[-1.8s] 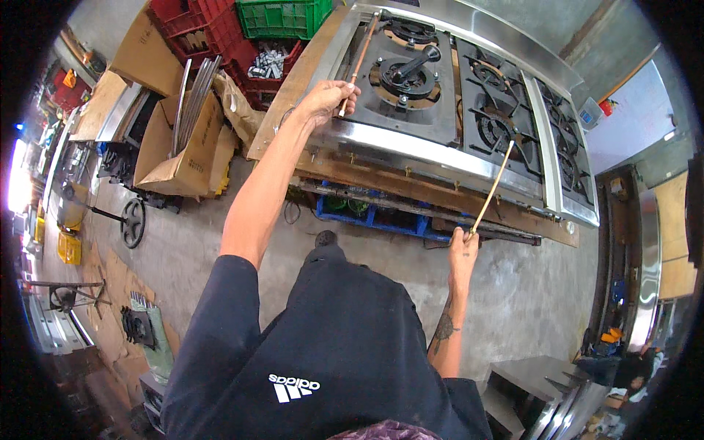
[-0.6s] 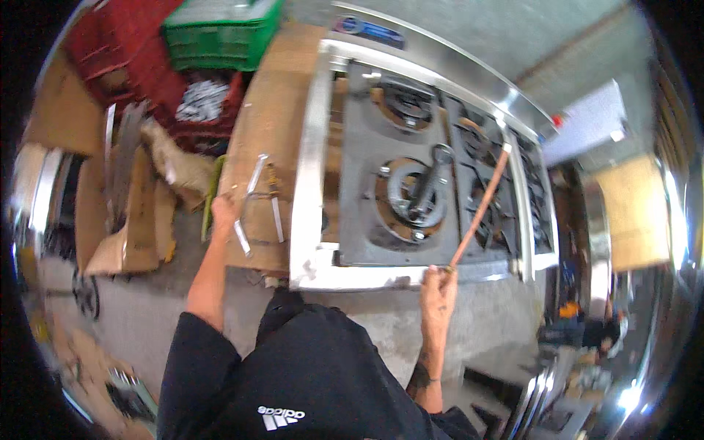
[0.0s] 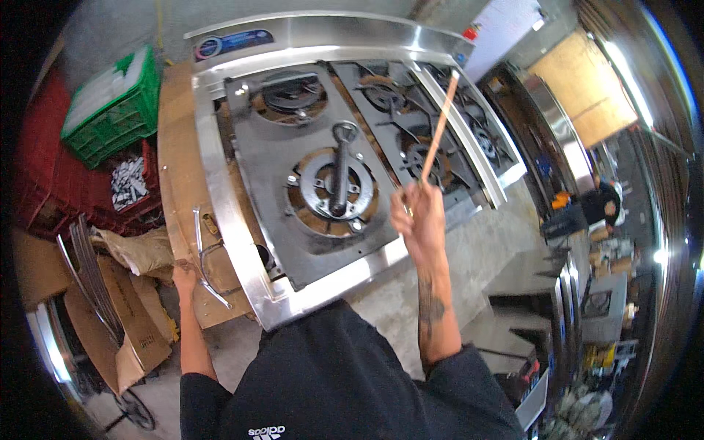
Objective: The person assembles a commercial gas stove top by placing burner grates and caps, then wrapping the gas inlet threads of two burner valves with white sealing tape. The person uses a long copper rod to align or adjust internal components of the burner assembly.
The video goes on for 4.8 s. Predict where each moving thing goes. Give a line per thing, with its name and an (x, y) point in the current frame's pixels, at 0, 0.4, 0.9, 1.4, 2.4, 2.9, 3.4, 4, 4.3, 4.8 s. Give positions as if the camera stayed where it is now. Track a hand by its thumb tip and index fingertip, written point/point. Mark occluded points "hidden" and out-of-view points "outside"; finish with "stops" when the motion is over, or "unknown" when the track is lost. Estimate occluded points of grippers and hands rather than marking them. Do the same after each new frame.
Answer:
copper tube with brass nuts and white taped ends: (436, 140) (410, 96) (396, 79) (412, 75) (412, 85) (465, 107) (467, 145) (487, 148) (467, 133) (447, 135)
dark gray stove plate with two burners: (311, 154) (311, 154) (306, 144) (301, 146) (356, 171) (388, 150) (383, 162) (368, 170) (372, 164) (373, 160)
left hand: (189, 263)/(182, 260) (151, 240)/(146, 234) (342, 157)/(316, 156) (326, 159)/(304, 163) (345, 168)/(318, 169) (383, 142)/(369, 120) (382, 182)/(373, 158) (378, 195)/(368, 176) (383, 193)/(366, 176) (410, 216)/(400, 210)
right hand: (426, 182)/(409, 194) (407, 111)/(397, 117) (388, 96)/(380, 103) (399, 101)/(392, 109) (405, 99)/(402, 104) (455, 117)/(452, 114) (460, 162)/(459, 167) (477, 164)/(468, 167) (451, 144)/(441, 146) (428, 141)/(420, 143)

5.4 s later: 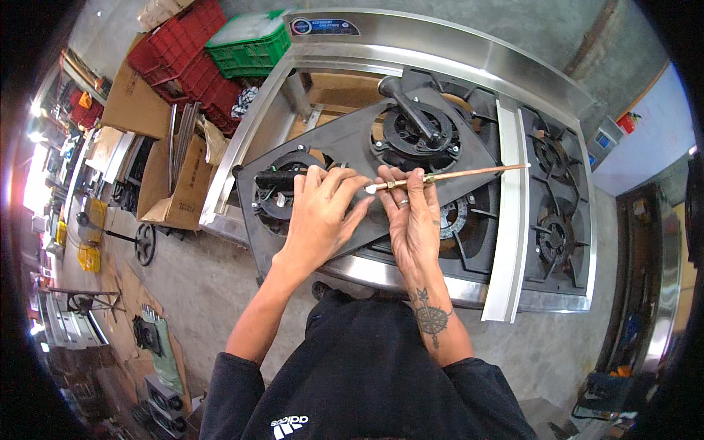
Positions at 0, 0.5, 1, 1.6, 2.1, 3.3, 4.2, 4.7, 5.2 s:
copper tube with brass nuts and white taped ends: (449, 175) (452, 173) (444, 170) (463, 185) (462, 204) (454, 199) (452, 190) (440, 174) (435, 174)
left hand: (364, 202)/(364, 179) (357, 172)/(355, 169) (356, 173)/(355, 166) (380, 203)/(378, 177) (391, 208)/(384, 186) (404, 209)/(395, 195) (376, 186)/(383, 176) (375, 182)/(382, 170) (380, 180)/(393, 169)
right hand: (422, 173)/(411, 175) (421, 169)/(411, 171) (412, 167)/(403, 170) (417, 179)/(408, 179) (433, 195)/(422, 194) (452, 190)/(438, 195) (430, 177)/(422, 184) (418, 165)/(411, 172) (409, 181)/(418, 184)

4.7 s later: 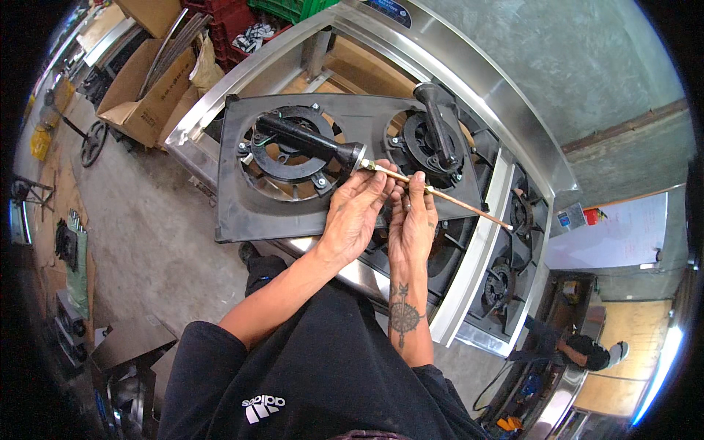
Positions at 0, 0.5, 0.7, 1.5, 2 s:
copper tube with brass nuts and white taped ends: (440, 194) (440, 193) (454, 203) (451, 202) (449, 199)
right hand: (423, 176)/(412, 179) (415, 188)/(419, 194) (381, 178)/(390, 162) (375, 170)/(387, 163) (376, 170)/(390, 164)

